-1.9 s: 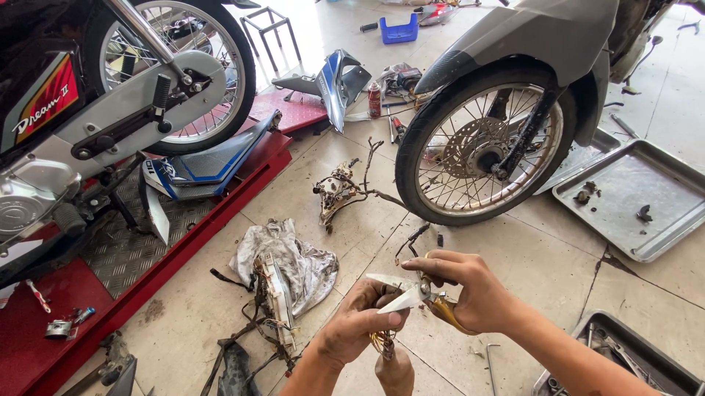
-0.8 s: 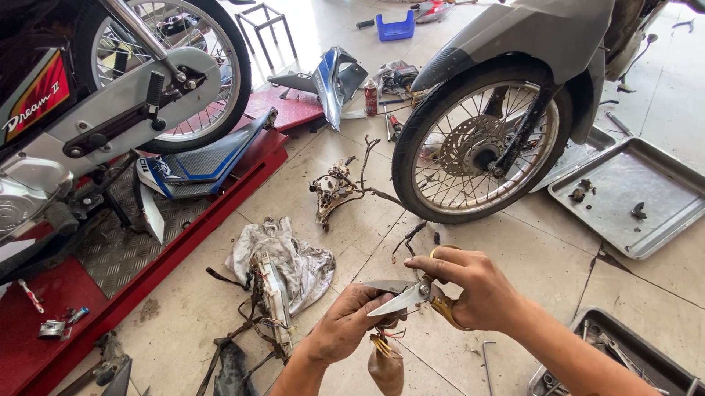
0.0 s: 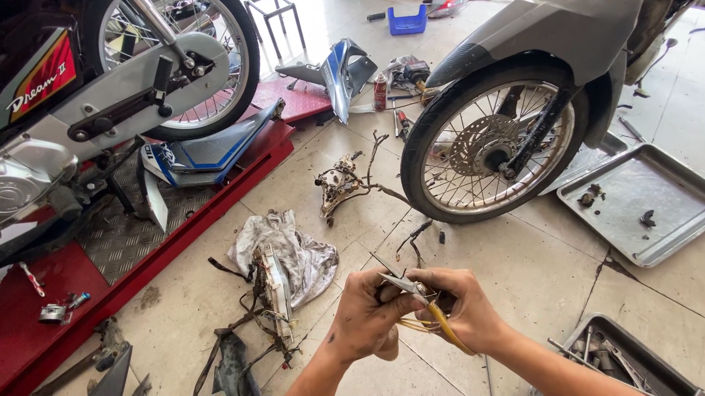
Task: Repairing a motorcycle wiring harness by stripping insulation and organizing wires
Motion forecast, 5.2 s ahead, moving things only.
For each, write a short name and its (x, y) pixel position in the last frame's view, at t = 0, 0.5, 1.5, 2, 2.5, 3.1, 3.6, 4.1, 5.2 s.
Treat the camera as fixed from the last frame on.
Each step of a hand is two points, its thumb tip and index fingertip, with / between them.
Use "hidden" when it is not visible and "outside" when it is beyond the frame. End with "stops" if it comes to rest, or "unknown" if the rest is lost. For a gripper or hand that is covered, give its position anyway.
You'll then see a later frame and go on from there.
yellow-handled scissors: (422, 294) (419, 294) (415, 293) (417, 289) (420, 289) (414, 288) (442, 251) (446, 260) (423, 264)
wiring harness with colored wires: (397, 315) (393, 311) (394, 308) (391, 301) (394, 308) (391, 301) (384, 286) (388, 264) (391, 267)
left hand: (423, 304)/(413, 301) (420, 298)/(407, 297) (413, 296)/(405, 291) (406, 282)/(375, 292) (414, 290)/(403, 288) (403, 281)/(368, 299) (400, 272)/(384, 267) (378, 253)/(381, 239) (386, 260)/(385, 252)
right hand: (410, 321)/(399, 283) (408, 322)/(395, 286) (410, 322)/(396, 282) (406, 317)/(397, 272) (406, 316)/(396, 278) (408, 316)/(392, 282) (415, 266)/(430, 222) (425, 275)/(438, 249) (407, 283)/(418, 258)

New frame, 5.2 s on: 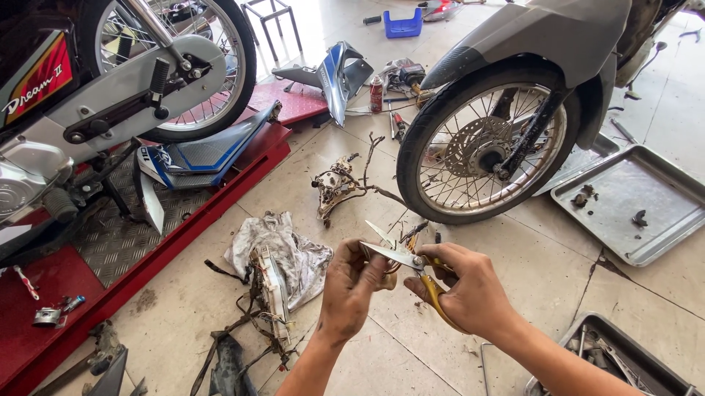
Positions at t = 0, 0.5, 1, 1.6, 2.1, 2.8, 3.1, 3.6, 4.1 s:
wiring harness with colored wires: (387, 268) (385, 276) (386, 280) (389, 285) (389, 289) (392, 287) (391, 287) (394, 290) (394, 292)
left hand: (382, 262)/(381, 253) (390, 264)/(389, 252) (394, 269)/(393, 261) (391, 269)/(394, 263) (392, 275)/(393, 264) (394, 281)/(392, 268) stops
right hand: (403, 284)/(413, 259) (411, 281)/(414, 256) (431, 276)/(414, 247) (433, 267)/(421, 247) (434, 270)/(418, 252) (436, 274)/(417, 253) (433, 277)/(416, 249) (437, 269)/(420, 242) (438, 269)/(421, 245)

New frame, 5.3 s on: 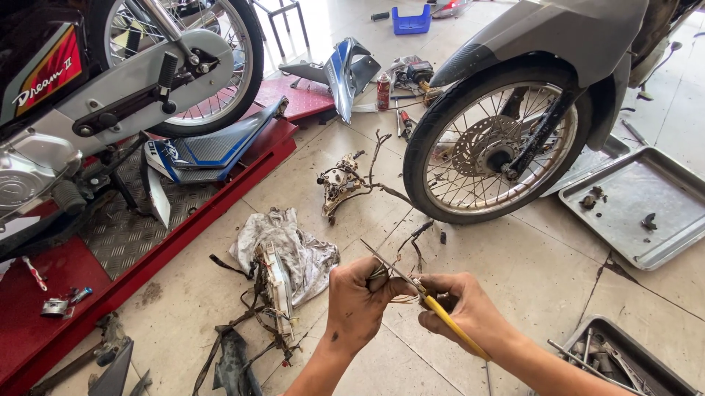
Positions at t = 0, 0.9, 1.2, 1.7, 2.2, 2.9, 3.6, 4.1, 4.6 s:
yellow-handled scissors: (423, 294) (442, 282) (439, 281) (436, 284) (432, 289) (431, 285) (427, 295) (429, 277) (432, 284)
wiring harness with colored wires: (394, 295) (392, 314) (391, 318) (393, 322) (394, 323) (395, 324) (406, 317) (404, 307) (405, 320)
left hand: (418, 283)/(389, 293) (381, 278)/(404, 267) (399, 284)/(405, 271) (402, 291)/(406, 280) (403, 292)/(405, 293) (402, 290)/(408, 286) (430, 300)/(397, 308) (426, 284)/(389, 304) (429, 301)/(415, 293)
right hand: (420, 321)/(400, 298) (435, 286)/(421, 254) (438, 281)/(422, 254) (436, 285)/(417, 262) (422, 305)/(410, 282) (432, 296)/(412, 267) (419, 331)/(404, 289) (419, 308)/(404, 268) (422, 301)/(413, 276)

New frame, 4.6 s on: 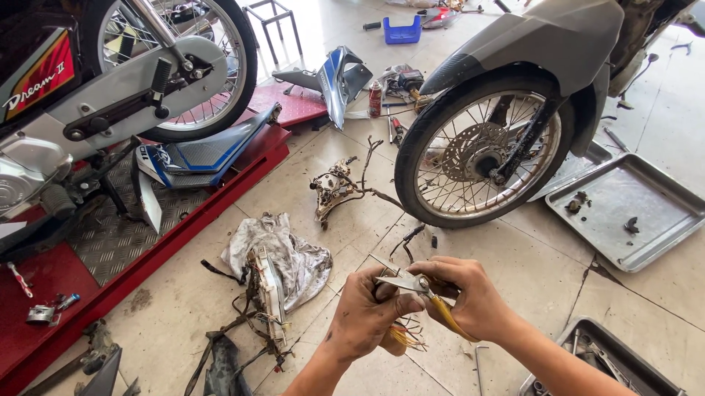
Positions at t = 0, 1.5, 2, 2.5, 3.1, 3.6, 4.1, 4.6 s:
yellow-handled scissors: (424, 287) (420, 279) (420, 288) (439, 259) (453, 268) (456, 269) (443, 292) (439, 306)
wiring harness with colored wires: (398, 323) (391, 293) (390, 288) (396, 292) (402, 308) (405, 322) (399, 338) (402, 349)
left hand: (421, 304)/(407, 297) (392, 279)/(393, 266) (417, 286)/(394, 276) (422, 283)/(388, 298) (402, 290)/(411, 294) (408, 299)/(411, 315) (411, 317)/(402, 338) (415, 334)/(405, 350)
right hand: (415, 304)/(406, 280) (415, 293)/(410, 269) (415, 314)/(399, 283) (425, 283)/(415, 254) (420, 289)/(423, 255) (421, 294)/(425, 268) (427, 323)/(432, 307) (445, 348)/(432, 322)

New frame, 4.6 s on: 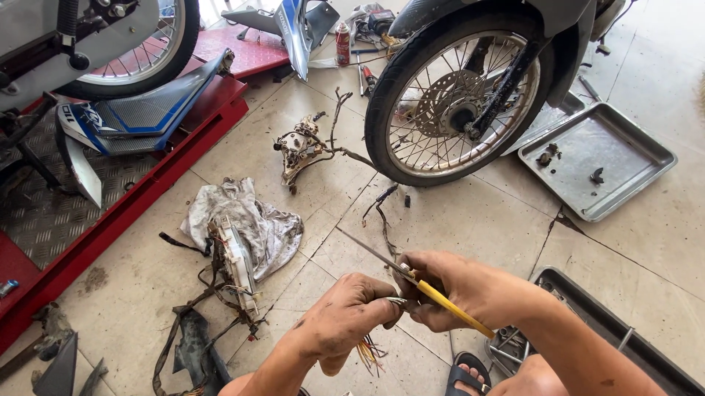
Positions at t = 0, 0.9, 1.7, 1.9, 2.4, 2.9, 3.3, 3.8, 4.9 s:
yellow-handled scissors: (414, 280) (415, 271) (402, 274) (402, 274) (399, 272) (396, 279) (407, 281) (427, 229) (414, 261)
wiring harness with colored wires: (376, 329) (344, 305) (352, 303) (355, 306) (355, 306) (360, 298) (360, 294) (361, 280) (381, 288)
left hand: (390, 311)/(379, 329) (355, 274)/(366, 266) (365, 270)/(372, 267) (368, 269)/(375, 267) (372, 271)/(377, 263) (392, 280)/(357, 295) (383, 271)/(351, 299) (380, 261)/(359, 247) (373, 257)/(388, 258)
right hand: (421, 323)/(407, 298) (386, 308)/(392, 259) (379, 303)/(382, 257) (380, 303)/(383, 258) (379, 303)/(384, 267) (383, 313)/(371, 280) (385, 301)/(383, 290) (405, 254)/(411, 218) (402, 276)/(403, 246)

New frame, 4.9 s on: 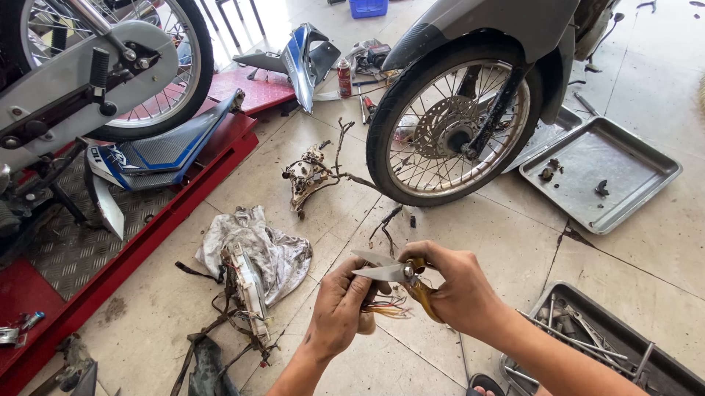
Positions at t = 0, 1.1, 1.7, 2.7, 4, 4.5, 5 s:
yellow-handled scissors: (409, 274) (405, 279) (404, 277) (405, 276) (406, 284) stops
wiring harness with colored wires: (380, 301) (372, 318) (371, 314) (381, 308) (366, 324) (361, 328) (367, 319)
left hand: (371, 272)/(386, 273) (377, 289)/(375, 271) (379, 282)/(381, 278) (381, 284)/(380, 277) (381, 290)/(384, 284) (371, 292)/(377, 288) (404, 307)/(386, 293)
right hand: (399, 289)/(397, 260) (393, 311)/(398, 265) (412, 290)/(400, 265) (423, 281)/(397, 249) (414, 300)/(389, 272) (400, 314)/(386, 285) (400, 313)/(384, 283)

